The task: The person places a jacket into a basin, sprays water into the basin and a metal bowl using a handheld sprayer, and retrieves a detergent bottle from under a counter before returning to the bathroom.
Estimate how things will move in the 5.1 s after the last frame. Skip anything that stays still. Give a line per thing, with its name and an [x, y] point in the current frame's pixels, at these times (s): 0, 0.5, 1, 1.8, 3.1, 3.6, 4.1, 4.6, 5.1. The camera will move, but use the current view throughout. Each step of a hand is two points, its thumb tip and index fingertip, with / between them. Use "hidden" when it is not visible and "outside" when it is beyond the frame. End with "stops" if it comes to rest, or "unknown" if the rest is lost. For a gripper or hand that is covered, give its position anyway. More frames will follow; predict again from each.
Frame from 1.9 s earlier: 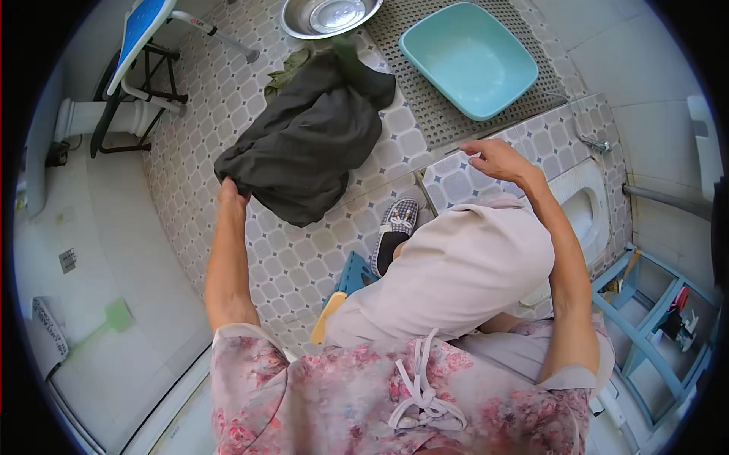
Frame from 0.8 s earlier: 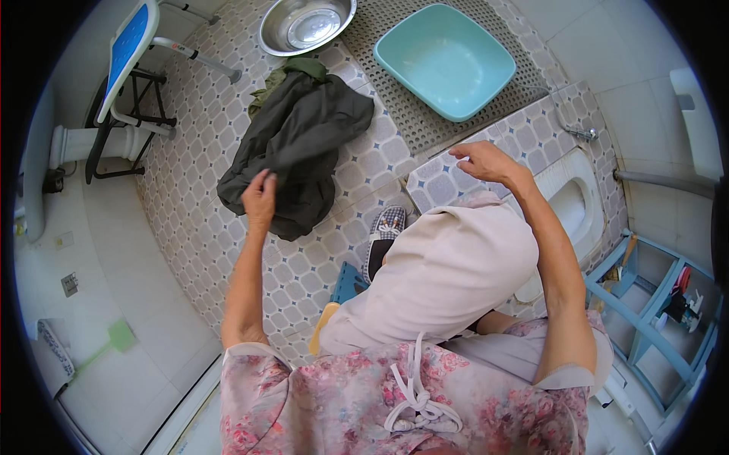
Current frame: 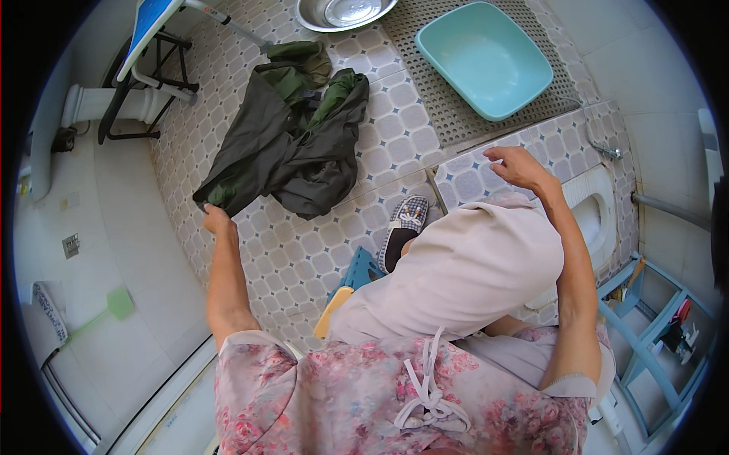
dark green jacket: [290, 142] [303, 138] [302, 136] [423, 107] [456, 79] [507, 88] [490, 85] [456, 71] [454, 80]
left hand: [205, 204]/[211, 210] [270, 182]/[248, 171] [278, 193]/[272, 186] [603, 168]/[638, 134] [277, 43]/[280, 46] [485, 148]/[476, 109] [501, 65]/[503, 49] [393, 38]/[406, 39] [387, 49]/[404, 48]
right hand: [496, 166]/[489, 154] [491, 167]/[483, 156] [488, 167]/[480, 154] [532, 79]/[531, 55] [652, 89]/[638, 80] [677, 98]/[670, 88] [657, 73]/[645, 69] [576, 78]/[572, 92] [562, 84]/[560, 100]

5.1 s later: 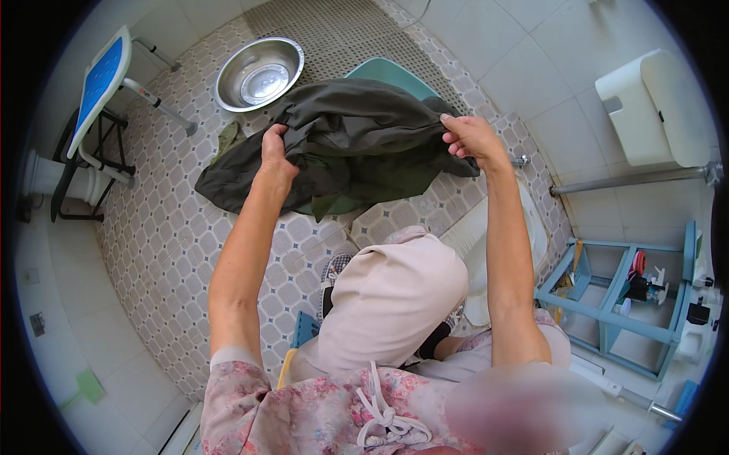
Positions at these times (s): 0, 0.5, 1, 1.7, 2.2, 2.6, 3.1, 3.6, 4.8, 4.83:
dark green jacket: [347, 142] [322, 147] [375, 129] [421, 65] [420, 50] [439, 73] [382, 107] [387, 114] [381, 114] [379, 115]
left hand: [289, 125]/[304, 121] [370, 95]/[379, 96] [406, 170]/[347, 113] [299, 18]/[322, 1] [380, 15]/[382, 15] [357, 81]/[363, 85] [304, 119]/[292, 107] [368, 128]/[366, 110] [373, 143]/[369, 124] [373, 144]/[368, 124]
right hand: [444, 118]/[446, 132] [381, 178]/[384, 120] [462, 85]/[445, 82] [524, 8]/[507, 2] [475, 52]/[438, 42] [462, 84]/[456, 79] [436, 113]/[472, 112] [380, 140]/[382, 132] [399, 130]/[403, 117] [399, 130]/[402, 118]

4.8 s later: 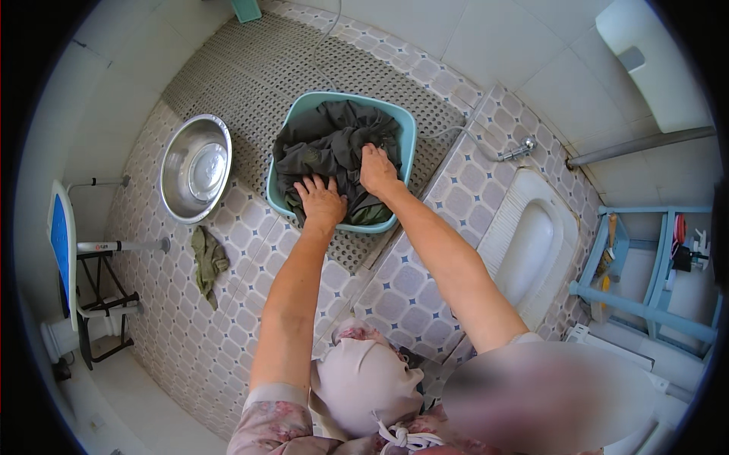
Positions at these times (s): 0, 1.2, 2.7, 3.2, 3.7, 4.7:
dark green jacket: [338, 157] [354, 156] [331, 167] stops
chrome handheld sprayer: [519, 149] [519, 149] [497, 108] [318, 153] [315, 169] [318, 160]
left hand: [344, 197]/[330, 175] [350, 205]/[333, 183] [332, 198]/[315, 190] [327, 146]/[331, 150] [330, 164]/[322, 179] [333, 163]/[325, 175]
right hand: [367, 168]/[366, 150] [543, 310]/[536, 298] [488, 127]/[486, 125] [345, 165]/[343, 152] outside unknown

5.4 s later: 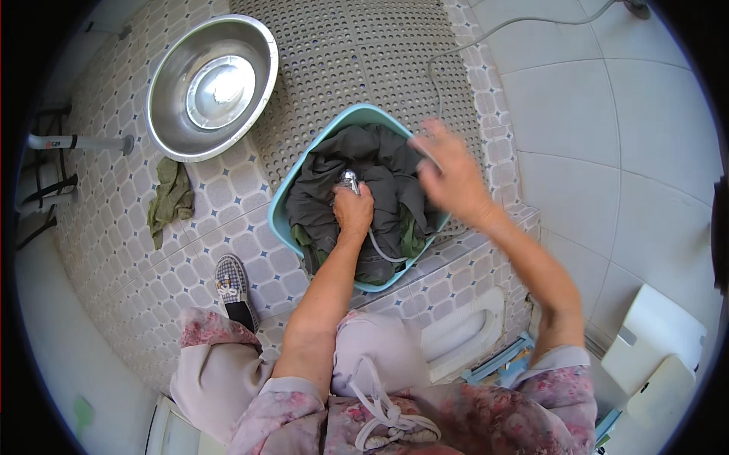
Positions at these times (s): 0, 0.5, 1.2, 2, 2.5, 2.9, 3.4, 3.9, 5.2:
chrome handheld sprayer: [351, 184] [360, 188] [371, 165] [404, 181] [399, 182] [394, 179] [394, 178] [394, 177] [400, 175]
left hand: [364, 183]/[347, 190] [361, 174]/[349, 181] [362, 217]/[357, 194] [347, 214]/[338, 179] [347, 214]/[338, 180] unknown
right hand: [435, 164]/[426, 136] [370, 223]/[373, 192] [376, 184]/[384, 170] [402, 204]/[409, 189] [393, 205]/[404, 190] [388, 201]/[400, 186] [388, 199]/[400, 183] [388, 199]/[396, 186] [397, 203]/[399, 187]

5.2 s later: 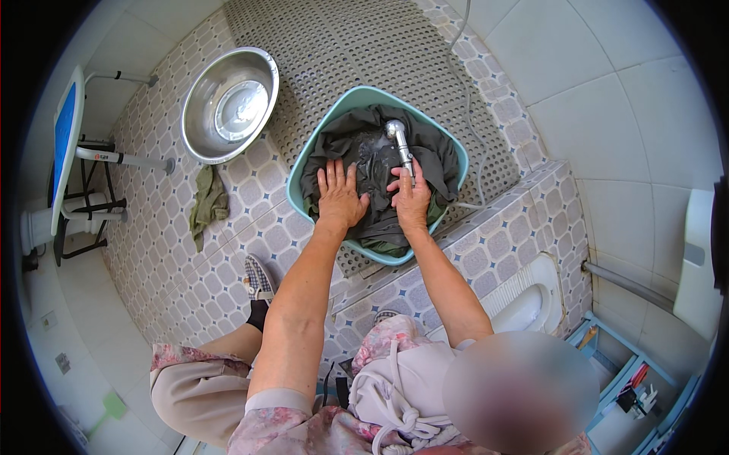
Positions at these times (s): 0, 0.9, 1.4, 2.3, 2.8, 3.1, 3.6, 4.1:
chrome handheld sprayer: [401, 143] [398, 144] [397, 143] [397, 146] [390, 153] [383, 162] [379, 152] [370, 154]
right hand: [403, 169]/[405, 157] [401, 169]/[404, 157] [400, 168]/[403, 155] [398, 167]/[403, 155] [391, 175]/[398, 161] [390, 179]/[392, 167] [384, 183]/[393, 161] outside

